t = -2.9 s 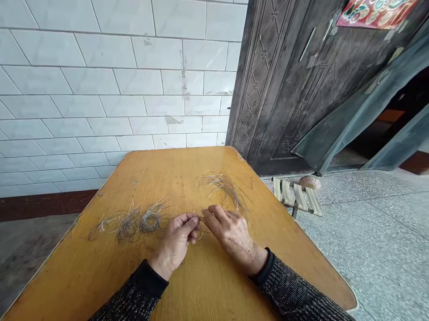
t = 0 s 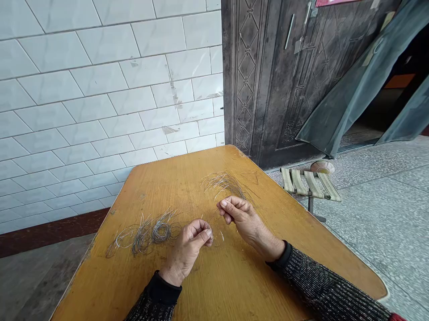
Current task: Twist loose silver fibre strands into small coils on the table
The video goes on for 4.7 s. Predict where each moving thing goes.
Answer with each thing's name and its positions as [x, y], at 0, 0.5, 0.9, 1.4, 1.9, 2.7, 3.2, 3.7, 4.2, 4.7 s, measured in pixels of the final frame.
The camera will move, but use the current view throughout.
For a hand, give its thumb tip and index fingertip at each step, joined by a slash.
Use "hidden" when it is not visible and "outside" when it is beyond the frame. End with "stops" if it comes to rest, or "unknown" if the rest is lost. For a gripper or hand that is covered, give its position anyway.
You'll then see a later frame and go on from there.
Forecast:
left hand: [214, 230]/[210, 236] [207, 224]/[205, 229] [213, 231]/[209, 227] [211, 228]/[206, 226] [209, 227]/[205, 223] [211, 227]/[208, 223] [212, 228]/[210, 224] [212, 231]/[210, 227] [216, 238]/[215, 236] [212, 231]/[211, 228]
right hand: [221, 202]/[222, 212] [217, 205]/[213, 209] [211, 214]/[213, 215] [212, 213]/[216, 218] [216, 217]/[211, 215] [216, 222]/[215, 229] [217, 224]/[214, 230] [218, 218]/[216, 225] [215, 226]/[216, 238] [216, 221]/[214, 225]

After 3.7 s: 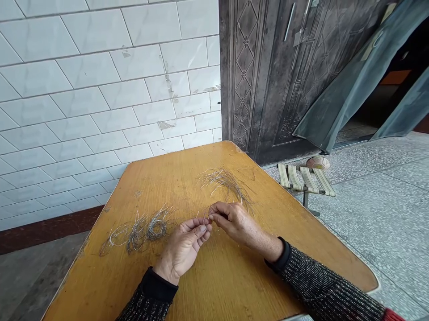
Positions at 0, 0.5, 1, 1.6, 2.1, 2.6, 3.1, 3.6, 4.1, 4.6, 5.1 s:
left hand: [207, 229]/[205, 224] [211, 235]/[211, 233] [207, 229]/[206, 225] [209, 231]/[208, 227] [210, 231]/[207, 232] [209, 228]/[206, 228] stops
right hand: [213, 215]/[211, 222] [211, 223]/[211, 235] [212, 218]/[210, 222] [214, 214]/[212, 226] [211, 216]/[211, 228] [210, 217]/[208, 224] [207, 218]/[206, 221] [210, 222]/[205, 218] [211, 218]/[208, 218] [215, 221]/[209, 221] [212, 224]/[204, 220]

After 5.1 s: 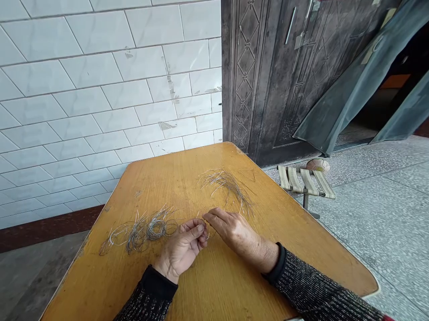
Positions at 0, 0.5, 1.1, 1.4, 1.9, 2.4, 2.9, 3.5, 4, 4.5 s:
left hand: [205, 228]/[203, 227] [197, 220]/[194, 219] [202, 221]/[200, 220] [207, 225]/[204, 226] [207, 225]/[206, 226] [206, 226]/[207, 230] [205, 223]/[201, 224] [197, 218]/[194, 219] [192, 216]/[193, 215] [193, 221]/[194, 219]
right hand: [213, 225]/[204, 220] [218, 209]/[212, 205] [208, 212]/[208, 207] [208, 210]/[211, 206] [211, 210]/[213, 213] [206, 219]/[209, 220] [207, 214]/[212, 216] [204, 215]/[206, 220] [204, 218]/[202, 216] [203, 225]/[204, 225]

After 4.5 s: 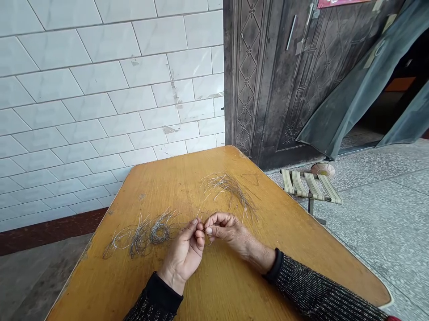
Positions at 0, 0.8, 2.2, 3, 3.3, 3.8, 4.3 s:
left hand: [196, 225]/[198, 223] [193, 216]/[195, 212] [189, 217]/[191, 214] [191, 220]/[196, 217] [192, 220]/[197, 217] [191, 218]/[196, 216] [199, 222]/[202, 220]
right hand: [207, 229]/[207, 230] [209, 217]/[213, 225] [212, 220]/[220, 228] [209, 233]/[216, 242] [214, 236]/[215, 239] [208, 237]/[209, 237] [245, 191]/[243, 193]

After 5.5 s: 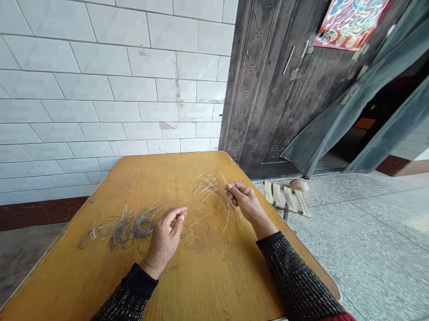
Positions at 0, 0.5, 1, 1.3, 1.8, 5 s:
thin silver fibre strand: [228, 203] [198, 210] [182, 191] [197, 212] [200, 218] [185, 220]
left hand: [184, 216]/[187, 211] [186, 215]/[194, 218] [179, 210]/[178, 211] [183, 214]/[183, 214] [190, 218]/[192, 218] [186, 216]/[186, 217]
right hand: [229, 185]/[225, 192] [213, 212]/[211, 220] [210, 211]/[204, 206] [206, 210]/[205, 201] [210, 207]/[204, 206] unknown

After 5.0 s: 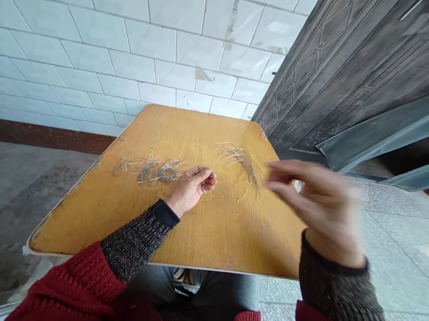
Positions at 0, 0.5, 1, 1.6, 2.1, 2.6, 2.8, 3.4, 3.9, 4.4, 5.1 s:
thin silver fibre strand: [209, 177] [207, 162] [211, 168] [213, 166] [215, 164] [215, 179] [215, 180] [216, 180] [225, 171] [224, 175] [220, 184]
left hand: [212, 173]/[210, 174] [214, 174]/[212, 174] [212, 173]/[210, 172] [212, 175]/[211, 174] [213, 178]/[217, 170] [212, 182]/[221, 178] [213, 184]/[222, 181] [216, 183]/[221, 184] [221, 183]/[220, 179] [217, 178]/[216, 175] [225, 184]/[223, 189]

